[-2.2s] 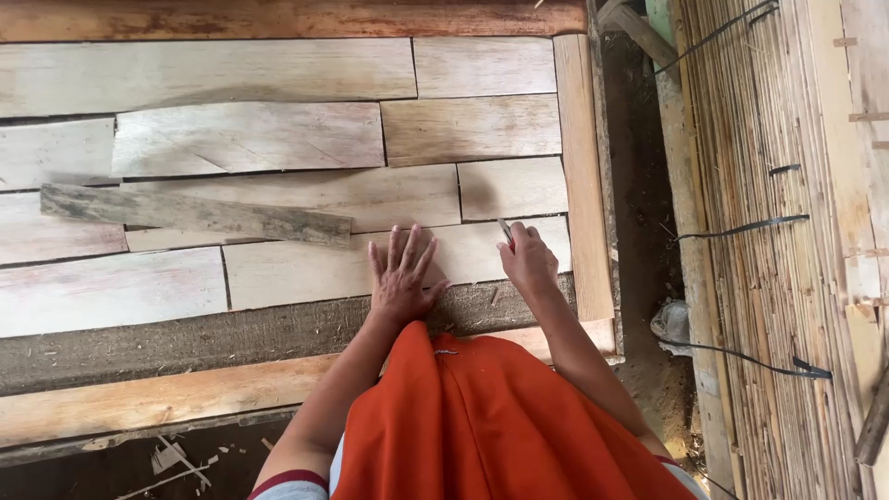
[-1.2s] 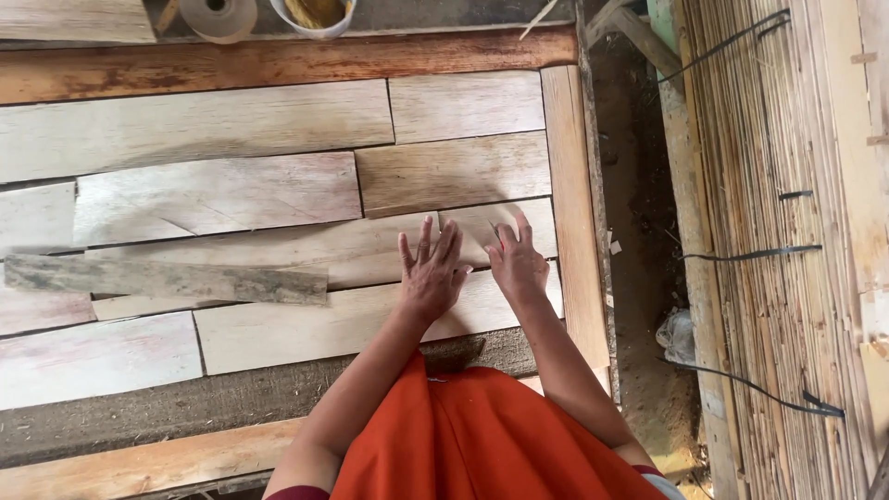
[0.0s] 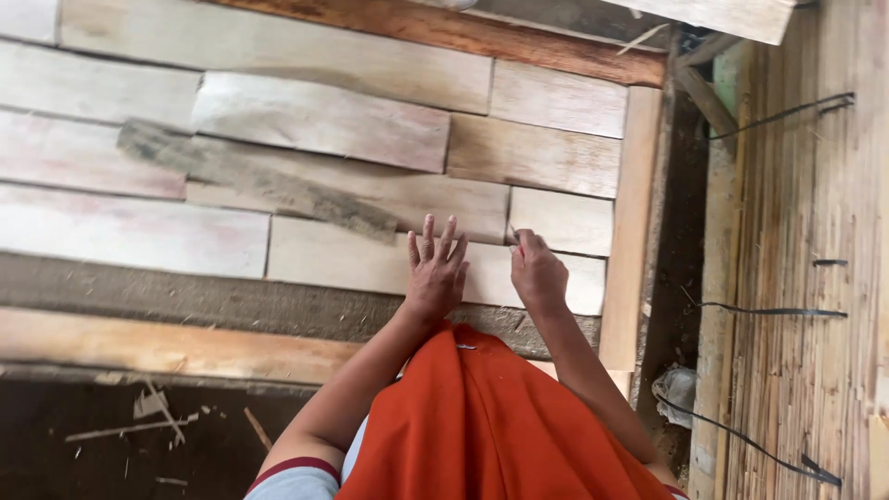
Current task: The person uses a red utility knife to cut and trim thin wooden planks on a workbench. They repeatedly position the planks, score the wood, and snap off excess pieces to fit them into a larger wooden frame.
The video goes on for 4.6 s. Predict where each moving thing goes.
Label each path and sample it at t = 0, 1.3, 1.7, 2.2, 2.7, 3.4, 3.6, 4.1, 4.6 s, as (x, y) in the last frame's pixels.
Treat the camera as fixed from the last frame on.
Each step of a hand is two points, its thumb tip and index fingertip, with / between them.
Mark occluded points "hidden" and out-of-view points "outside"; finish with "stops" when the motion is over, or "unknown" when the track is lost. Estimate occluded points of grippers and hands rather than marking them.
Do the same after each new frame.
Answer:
red utility knife: (517, 237) (299, 283) (290, 286) (244, 266) (219, 258) (217, 256) (171, 249) hidden hidden
pinkish-white veneer plank: (132, 232) (101, 223) (100, 223) (96, 224) (101, 223) (102, 231) (95, 216) (115, 224) (85, 217)
left hand: (465, 265)/(465, 238) (240, 288)/(222, 254) (239, 288)/(219, 255) (235, 288)/(216, 255) (211, 290)/(190, 255) (115, 276)/(97, 251) (44, 261)/outside outside outside
right hand: (515, 250)/(517, 236) (239, 271)/(256, 258) (236, 266)/(247, 262) (236, 270)/(252, 265) (220, 276)/(216, 250) (213, 272)/(221, 257) (165, 268)/(175, 245) (40, 248)/(36, 209) outside

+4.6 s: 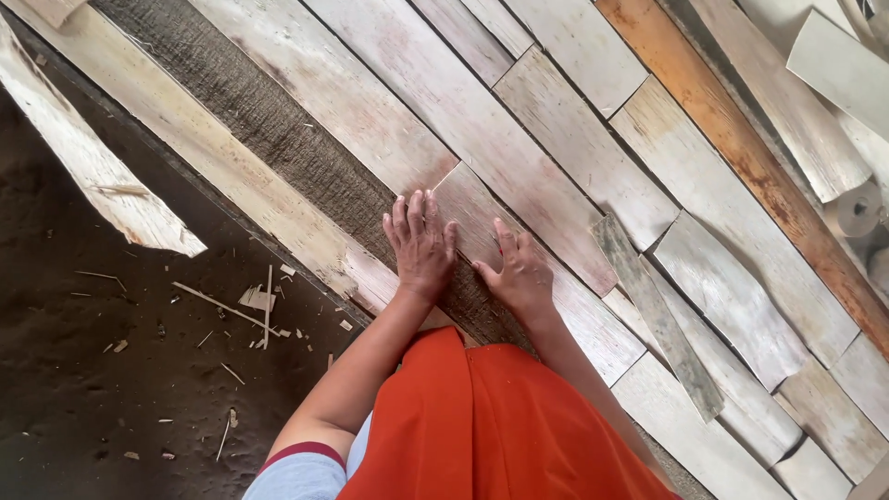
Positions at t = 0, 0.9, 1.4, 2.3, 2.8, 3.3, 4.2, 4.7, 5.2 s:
red utility knife: hidden hidden (535, 268) (620, 367) hidden hidden (652, 372) (572, 376) (386, 294)
pinkish-white veneer plank: (535, 274) (536, 275) (535, 276) (532, 280) (540, 288) (540, 287) (538, 306) stops
left hand: (453, 225)/(428, 194) (456, 227)/(431, 195) (511, 272)/(511, 232) (583, 376)/(613, 337) (590, 390)/(628, 343) (589, 389)/(628, 342) (600, 371)/(622, 352) (541, 403)/(544, 383) (284, 288)/(300, 266)
right hand: (475, 264)/(499, 221) (475, 264)/(501, 221) (523, 277)/(535, 252) (606, 378)/(642, 354) (623, 403)/(670, 363) (622, 402)/(667, 360) (645, 376)/(646, 371) (560, 379)/(564, 371) (367, 300)/(365, 289)

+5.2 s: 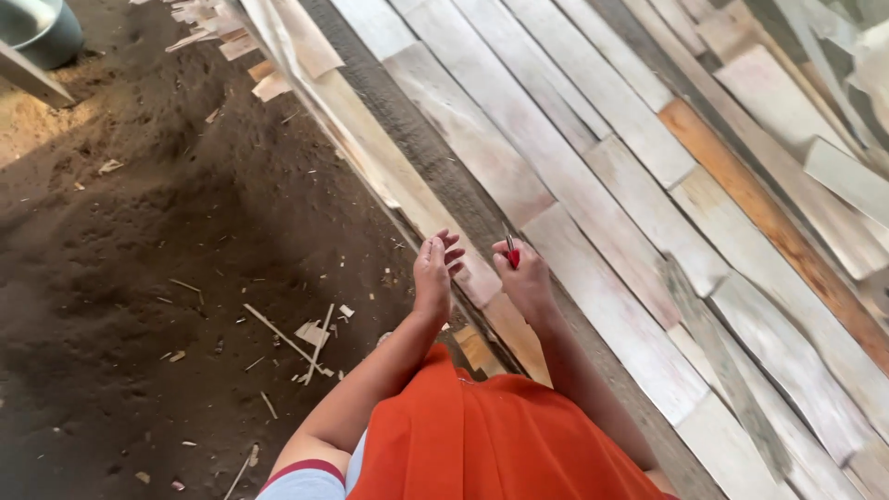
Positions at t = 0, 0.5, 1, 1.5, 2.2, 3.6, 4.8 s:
red utility knife: (513, 256) (410, 192) (495, 170) (578, 215) (782, 422) (691, 464) (696, 483)
long curled veneer strip: (320, 104) (279, 63) (349, 72) (407, 63) (628, 266) (640, 408) (655, 426)
left hand: (436, 241)/(447, 231) (357, 160)/(361, 157) (405, 155)/(390, 148) (454, 123)/(439, 78) (611, 258)/(608, 253) (598, 415)/(600, 411) (637, 421)/(659, 389)
right hand: (498, 258)/(496, 251) (384, 182)/(389, 179) (481, 163)/(489, 130) (546, 217)/(570, 219) (769, 427)/(778, 413) (685, 460)/(687, 451) (691, 478)/(687, 468)

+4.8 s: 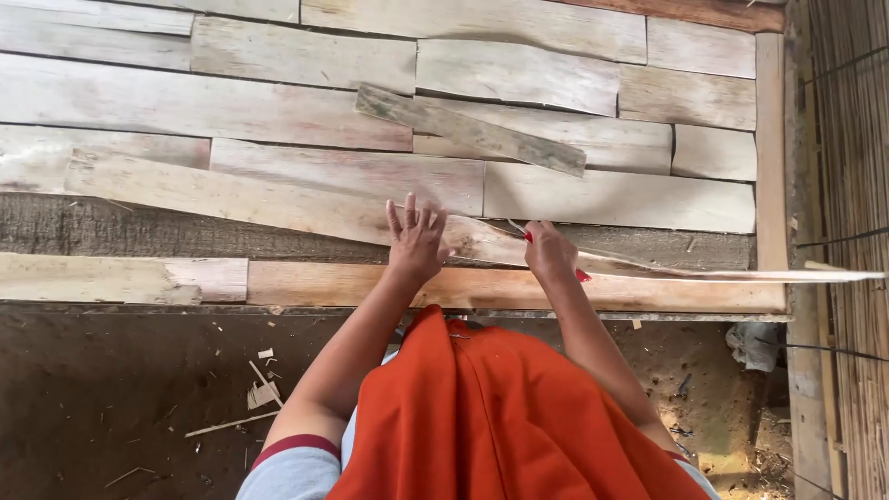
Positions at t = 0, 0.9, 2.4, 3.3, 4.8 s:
red utility knife: (539, 243) (533, 217) (541, 135) (503, 244) (492, 279)
weathered gray wooden straightedge: (471, 131) (471, 131) (465, 123) (451, 157) (471, 200)
left hand: (450, 253)/(444, 213) (484, 261)/(475, 217) (514, 159)/(514, 155) (470, 213)/(447, 195) (475, 256)/(475, 222)
right hand: (532, 243)/(527, 238) (526, 221)/(532, 214) (531, 143)/(531, 128) (486, 250)/(486, 231) (482, 289)/(483, 275)

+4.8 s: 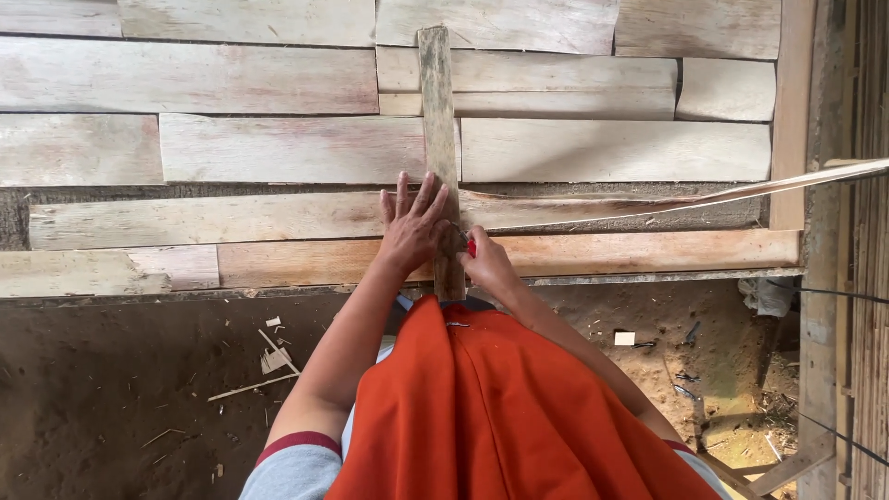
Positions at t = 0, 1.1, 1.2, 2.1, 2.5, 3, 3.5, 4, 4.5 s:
red utility knife: (471, 247) (511, 221) (511, 219) (479, 260) (476, 259) (481, 280) (481, 276) (480, 261) (479, 291)
right hand: (460, 259)/(462, 244) (500, 220)/(493, 203) (501, 219)/(493, 202) (455, 206)/(464, 210) (456, 208)/(461, 208) (453, 234)/(455, 234) (454, 220)/(462, 220) (452, 211)/(458, 210) (455, 243)/(458, 241)

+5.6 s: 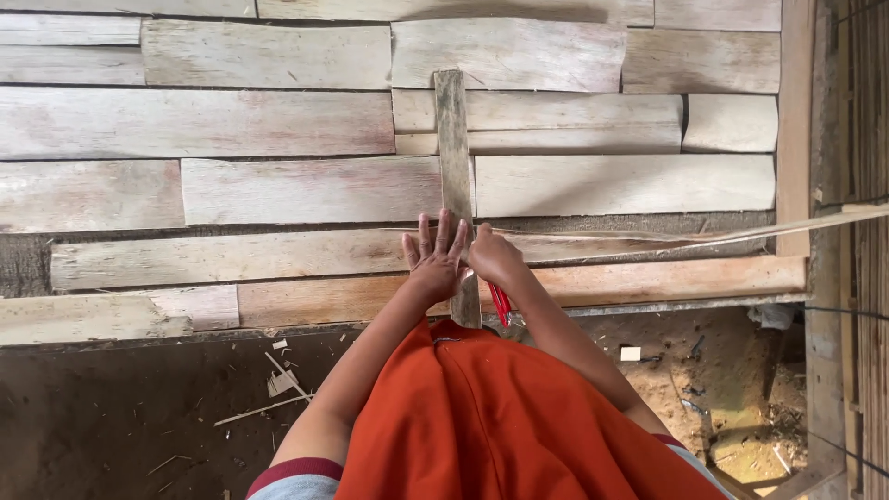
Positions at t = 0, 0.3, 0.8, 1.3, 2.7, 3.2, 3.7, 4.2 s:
red utility knife: (497, 293) (495, 316) (501, 345) (552, 290) (534, 302) (510, 290) (497, 295) (488, 295)
right hand: (471, 247)/(477, 243) (471, 272)/(477, 268) (476, 291)/(479, 286) (571, 260)/(577, 266) (568, 254)/(579, 262) (521, 249)/(514, 247) (477, 250)/(483, 250) (470, 247)/(477, 249)

